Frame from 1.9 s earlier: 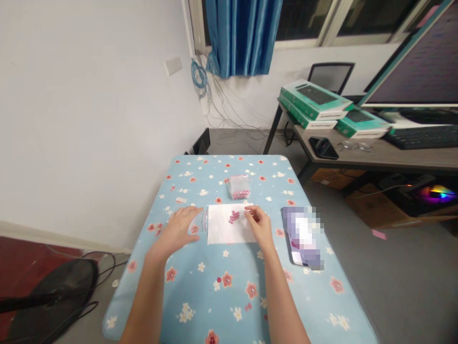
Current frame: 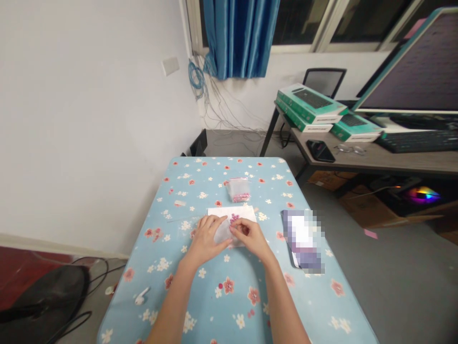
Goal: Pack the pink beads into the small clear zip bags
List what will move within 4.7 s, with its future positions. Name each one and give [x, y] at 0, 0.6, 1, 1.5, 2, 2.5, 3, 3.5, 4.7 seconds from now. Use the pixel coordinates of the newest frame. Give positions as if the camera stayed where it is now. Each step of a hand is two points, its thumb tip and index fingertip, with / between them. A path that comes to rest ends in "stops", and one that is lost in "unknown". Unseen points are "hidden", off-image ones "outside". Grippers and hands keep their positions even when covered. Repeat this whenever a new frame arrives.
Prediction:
right hand: [231, 229]/[230, 229] [234, 226]/[232, 223] [236, 227]/[234, 227] [236, 226]/[234, 227] [229, 229]/[227, 230] [237, 225]/[237, 226] [236, 224]/[236, 225] [230, 229]/[228, 228] [240, 223]/[239, 223]

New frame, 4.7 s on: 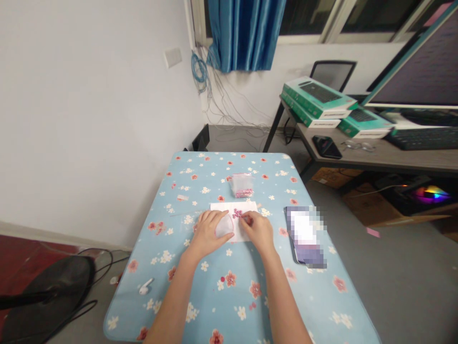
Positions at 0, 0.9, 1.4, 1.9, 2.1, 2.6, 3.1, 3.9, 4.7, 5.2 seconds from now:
right hand: [242, 218]/[241, 218] [232, 224]/[231, 224] [240, 217]/[238, 216] stops

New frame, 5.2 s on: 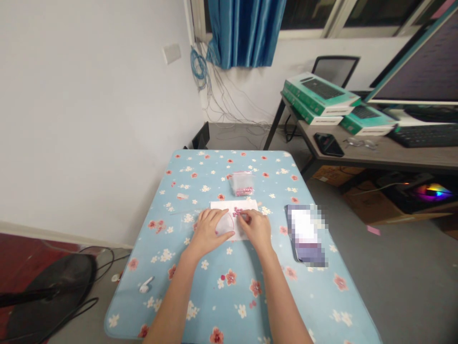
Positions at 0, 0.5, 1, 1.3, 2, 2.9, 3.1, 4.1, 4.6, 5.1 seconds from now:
small clear zip bag: [224, 225] [223, 225] [224, 224] [224, 224] [224, 225] [229, 230] [228, 230] [231, 238] stops
left hand: [231, 232]/[230, 212] [231, 232]/[229, 211] [231, 232]/[229, 212] [231, 232]/[229, 212] [231, 232]/[229, 211] [223, 216]/[221, 219] [222, 213]/[220, 220] [231, 223]/[228, 225] [232, 224]/[229, 226] [233, 226]/[229, 231]
right hand: [241, 215]/[240, 216] [233, 221]/[231, 220] [244, 214]/[242, 210] [243, 214]/[241, 214] [232, 221]/[230, 220] [238, 217]/[240, 223] [239, 218]/[241, 223] [233, 222]/[234, 227] [232, 223]/[234, 228] [232, 225]/[232, 231]

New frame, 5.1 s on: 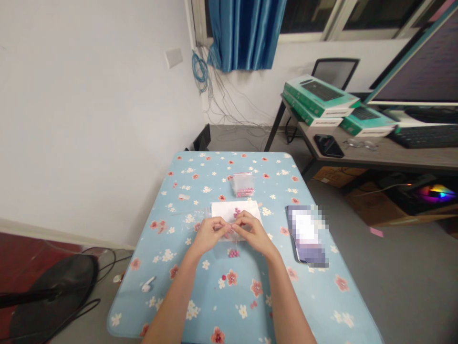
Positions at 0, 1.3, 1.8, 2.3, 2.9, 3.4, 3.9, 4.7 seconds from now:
small clear zip bag: [231, 242] [245, 193] [243, 183] stops
small clear zip bag: [202, 216] [202, 216] [202, 216] [202, 216] [202, 216] [203, 218] [209, 219] [221, 225]
left hand: [233, 227]/[230, 231] [223, 215]/[224, 211] [222, 216]/[223, 210] [223, 217]/[224, 210] [218, 217]/[218, 210] [212, 228]/[205, 207] [221, 227]/[214, 209] [234, 234]/[228, 216]
right hand: [232, 225]/[233, 231] [252, 195]/[252, 196] [250, 179]/[249, 179] [255, 179]/[258, 175] [260, 205]/[259, 208] [262, 205]/[261, 208] [259, 207]/[258, 208] [242, 216]/[241, 213]

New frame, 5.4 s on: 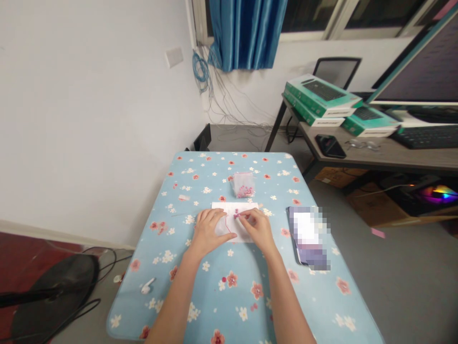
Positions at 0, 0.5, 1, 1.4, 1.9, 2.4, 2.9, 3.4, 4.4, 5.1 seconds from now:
right hand: [240, 216]/[239, 217] [237, 218]/[235, 217] [241, 216]/[239, 214] [240, 216]/[239, 215] [240, 216]/[240, 216] [233, 222]/[231, 223] [237, 219]/[238, 219] [237, 217]/[236, 218] [239, 218]/[235, 214] [238, 219]/[236, 219]

